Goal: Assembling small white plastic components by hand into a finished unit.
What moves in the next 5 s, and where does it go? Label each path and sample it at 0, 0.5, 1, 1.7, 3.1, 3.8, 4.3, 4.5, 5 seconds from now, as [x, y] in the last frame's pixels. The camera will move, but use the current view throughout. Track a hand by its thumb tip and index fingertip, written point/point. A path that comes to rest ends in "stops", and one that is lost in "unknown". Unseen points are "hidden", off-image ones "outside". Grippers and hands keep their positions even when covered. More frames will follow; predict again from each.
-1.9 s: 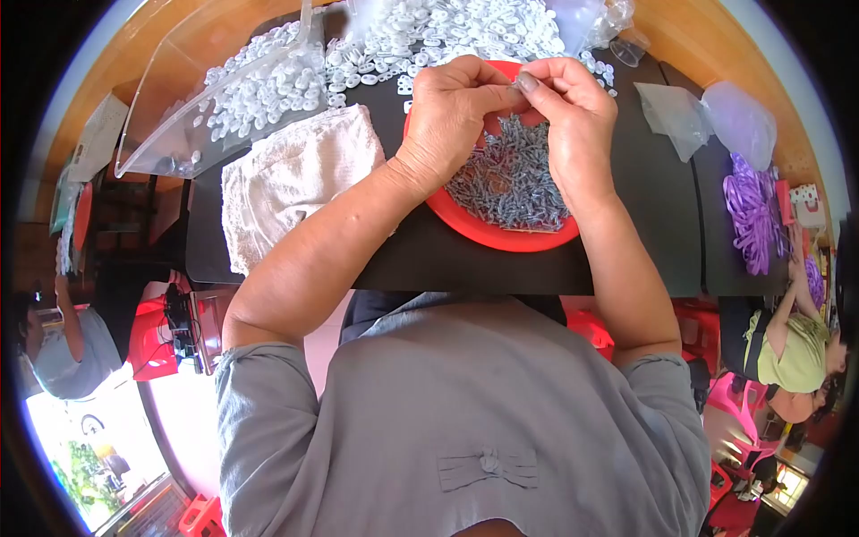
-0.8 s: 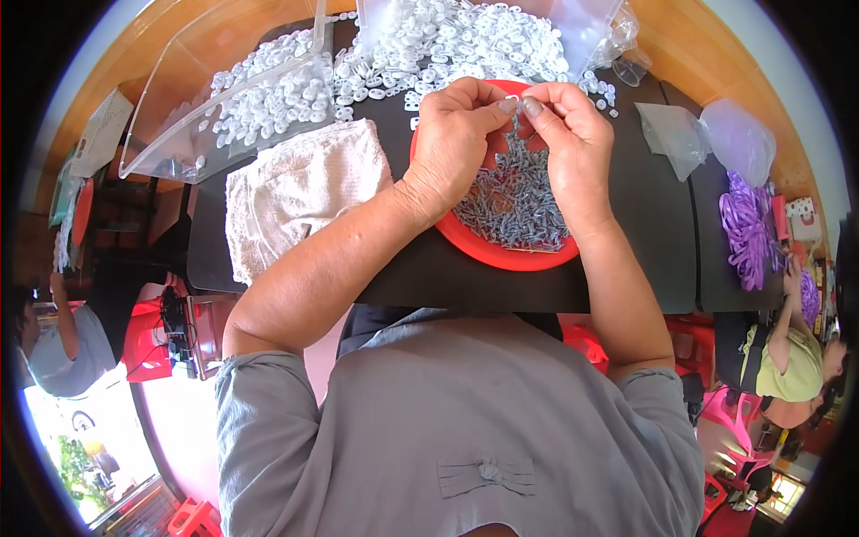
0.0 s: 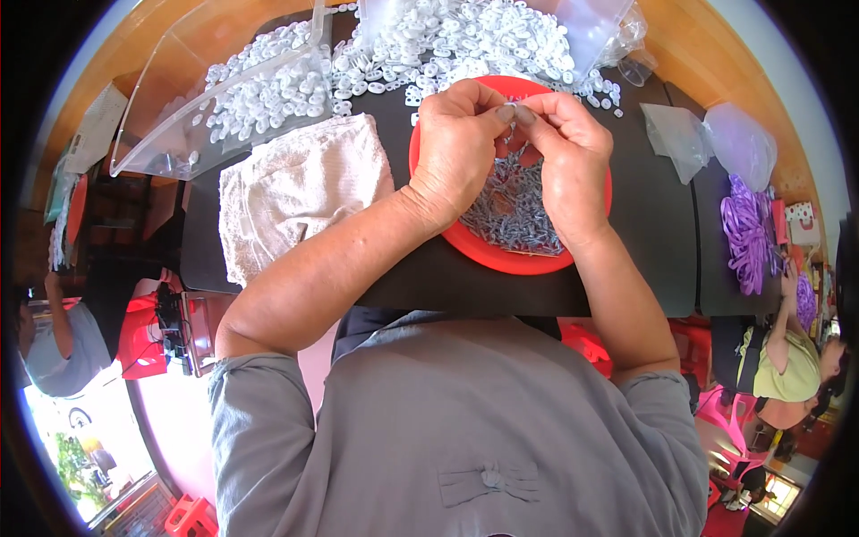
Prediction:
small translucent white plastic base: [511, 106] [509, 99] [510, 104] [509, 101] [493, 74] [511, 91] [508, 91] [508, 91] [519, 100]
small white plastic cover with holes: hidden hidden hidden [511, 66] [517, 103] [531, 94] [531, 93] [527, 93] [520, 94]
left hand: [513, 107]/[510, 114] [508, 106]/[506, 112] [513, 111]/[507, 117] [510, 109]/[507, 113] [488, 75]/[493, 81] [507, 93]/[508, 102] stops
right hand: [523, 112]/[517, 111] [547, 56]/[542, 59] [510, 63]/[515, 59] [515, 73]/[514, 63] [514, 109]/[506, 102] [543, 93]/[530, 82] [541, 92]/[531, 82] [536, 94]/[529, 85] [534, 92]/[520, 87]

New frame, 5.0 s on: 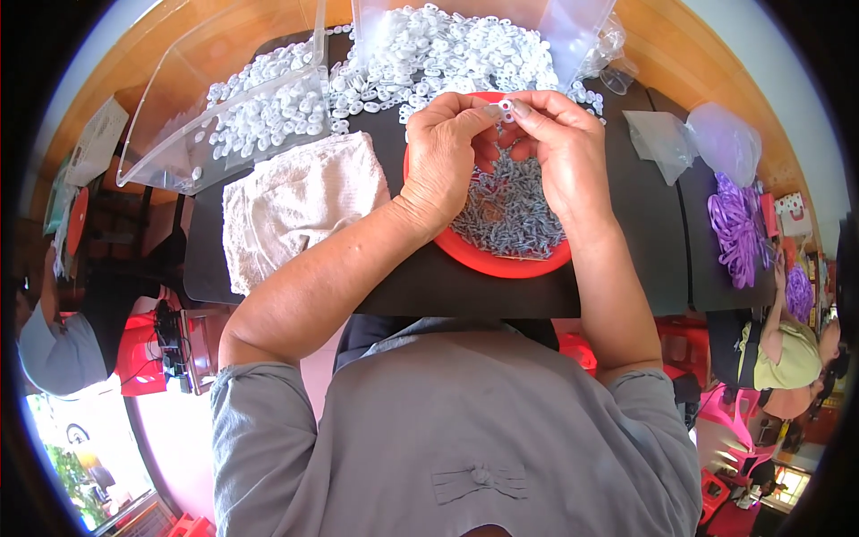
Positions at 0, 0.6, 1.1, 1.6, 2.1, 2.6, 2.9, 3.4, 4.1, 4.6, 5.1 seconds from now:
small translucent white plastic base: [505, 113] [518, 112] [523, 129] [516, 134] [519, 138] [513, 144] [510, 147] [519, 124] [519, 126] [505, 120] [513, 119]
small white plastic cover with holes: [506, 107] [521, 106] [523, 125] [516, 133] [519, 136] [513, 143] [510, 145] [522, 121] [523, 123] [535, 123] [530, 121]
left hand: [492, 109]/[495, 118] [521, 119]/[513, 112] [534, 146]/[527, 112] [535, 154]/[521, 129] [533, 160]/[519, 123] [529, 166]/[516, 129] [527, 166]/[510, 134] [524, 136]/[513, 121] [514, 130]/[511, 137] [501, 124]/[500, 133] [507, 123]/[504, 128]
right hand: [519, 104]/[505, 101] [533, 100]/[519, 107] [536, 108]/[518, 121] [529, 122]/[519, 138] [532, 121]/[523, 139] [525, 130]/[518, 148] [523, 133]/[517, 151] [536, 120]/[524, 131] [530, 122]/[523, 129] [537, 120]/[528, 128] [538, 117]/[530, 126]

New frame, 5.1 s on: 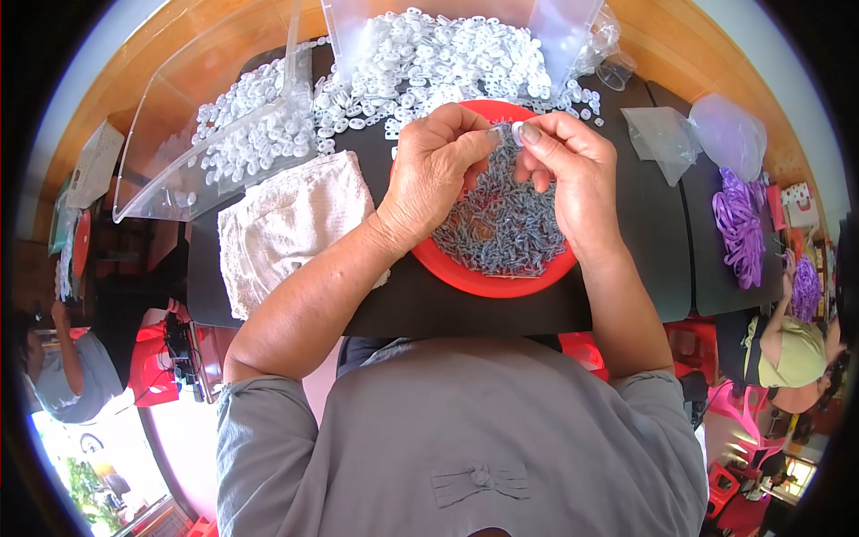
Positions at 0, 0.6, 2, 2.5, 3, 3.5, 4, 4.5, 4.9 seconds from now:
small translucent white plastic base: [499, 132] [499, 134] [505, 131] [503, 137] [503, 135] [532, 121] hidden hidden hidden
small white plastic cover with holes: [518, 133] [518, 133] [511, 130] [507, 136] [507, 133] [532, 119] hidden hidden hidden
left hand: [494, 137]/[491, 142] [494, 138]/[492, 142] [500, 139]/[496, 147] [498, 142]/[494, 151] [499, 142]/[496, 149] [496, 139]/[493, 144] [505, 151]/[504, 151] [504, 160]/[505, 159] [504, 161]/[504, 160]
right hand: [526, 129]/[518, 137] [527, 127]/[516, 137] [524, 129]/[517, 139] [516, 133]/[512, 147] [519, 129]/[511, 145] [543, 115]/[538, 130] [587, 146]/[599, 148] stops

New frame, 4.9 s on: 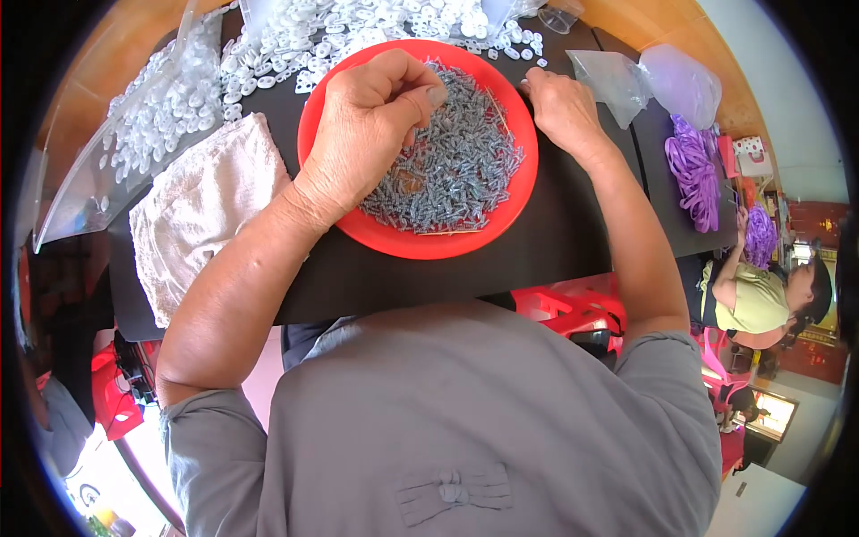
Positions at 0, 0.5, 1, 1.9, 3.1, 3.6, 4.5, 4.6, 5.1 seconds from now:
small translucent white plastic base: hidden hidden [507, 90] [464, 107] hidden hidden hidden hidden hidden
small white plastic cover with holes: hidden hidden [507, 90] [464, 107] hidden hidden hidden hidden hidden
left hand: [436, 99]/[436, 99] [442, 96]/[441, 97] [470, 131]/[472, 95] [460, 130]/[456, 95] outside [291, 30]/[284, 17] [311, 74]/[301, 69] [309, 74]/[301, 71] [352, 74]/[344, 67]
right hand: [526, 88]/[537, 91] [524, 86]/[535, 88] [518, 76]/[519, 100] [476, 83]/[475, 107] [512, 52]/[508, 66] [492, 57]/[495, 71] [448, 127]/[444, 110] [450, 128]/[447, 114] [458, 99]/[457, 95]

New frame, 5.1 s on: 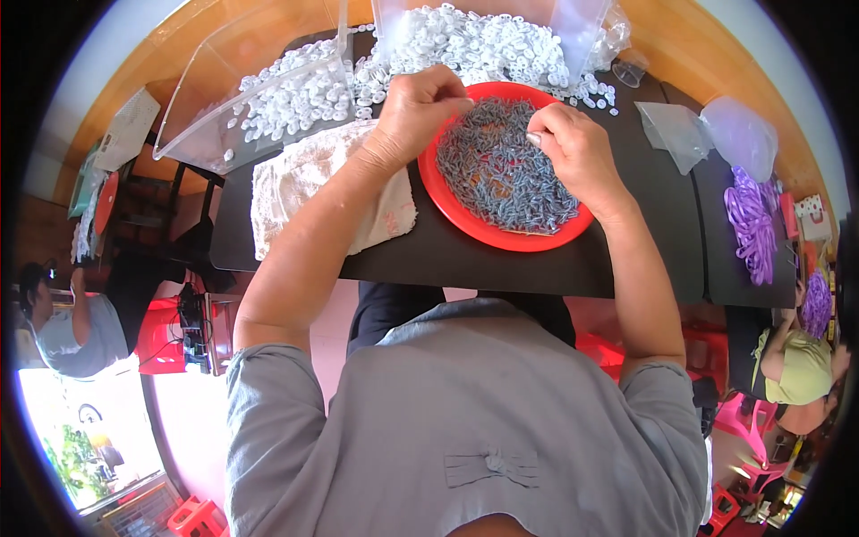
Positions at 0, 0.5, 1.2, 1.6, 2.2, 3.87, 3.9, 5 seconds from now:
small grey metal pin: [532, 136] [533, 127] [526, 135] [517, 137] [518, 141] [521, 143] [523, 143] [530, 94]
small translucent white plastic base: hidden hidden hidden hidden hidden [437, 92] [437, 92] [524, 97]
left hand: [462, 104]/[456, 97] [438, 100]/[432, 95] [516, 149]/[511, 137] [511, 136]/[511, 141] [418, 83]/[413, 83] [422, 101]/[415, 97] [430, 96]/[423, 92] [524, 97]/[522, 101]
right hand: [542, 133]/[541, 130] [540, 133]/[531, 121] [537, 139]/[527, 113] [528, 144]/[523, 124] [527, 146]/[526, 138] [537, 143]/[531, 137] [538, 143]/[531, 137] [534, 94]/[530, 91]

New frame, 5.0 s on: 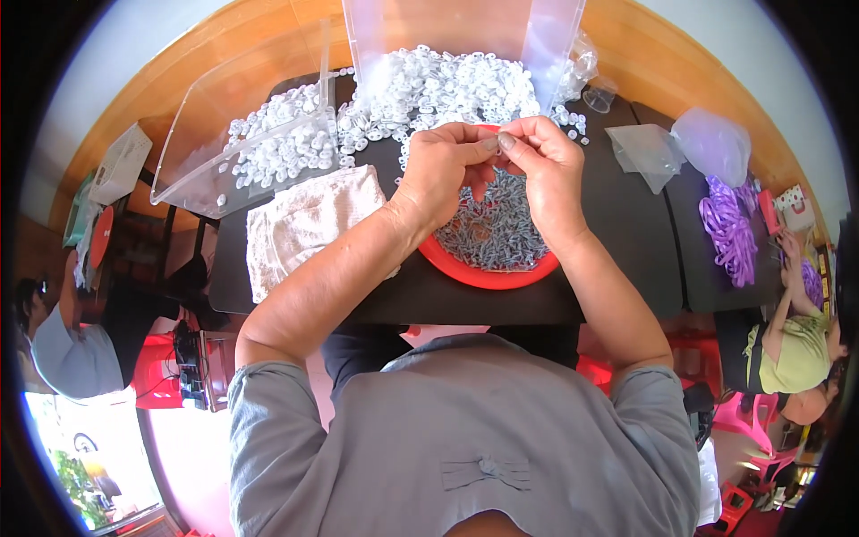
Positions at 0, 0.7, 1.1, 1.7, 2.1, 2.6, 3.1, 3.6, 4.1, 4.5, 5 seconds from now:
small grey metal pin: [499, 137] [496, 145] [497, 151] [493, 146] [492, 146] [490, 151] [482, 158] [492, 160] [493, 156] [486, 160] [490, 151]
small translucent white plastic base: [494, 140] [486, 147] [483, 148] [486, 147] [485, 147] [484, 151] [477, 158] [486, 160] [487, 158] [481, 162] [484, 155]
left hand: [494, 140]/[493, 144] [485, 149]/[486, 153] [478, 150]/[479, 153] [481, 147]/[483, 153] [483, 148]/[484, 155] [483, 153]/[482, 159] [476, 160]/[477, 166] [483, 160]/[484, 163] [484, 159]/[486, 167] [481, 163]/[481, 172] [483, 157]/[483, 164]
right hand: [503, 137]/[500, 133] [508, 149]/[506, 147] [505, 153]/[506, 150] [501, 154]/[502, 150] [501, 152]/[502, 148] [499, 155]/[501, 151] [489, 160]/[490, 160] [504, 163]/[500, 161] [502, 157]/[503, 155] [496, 163]/[494, 161] [499, 154]/[496, 151]

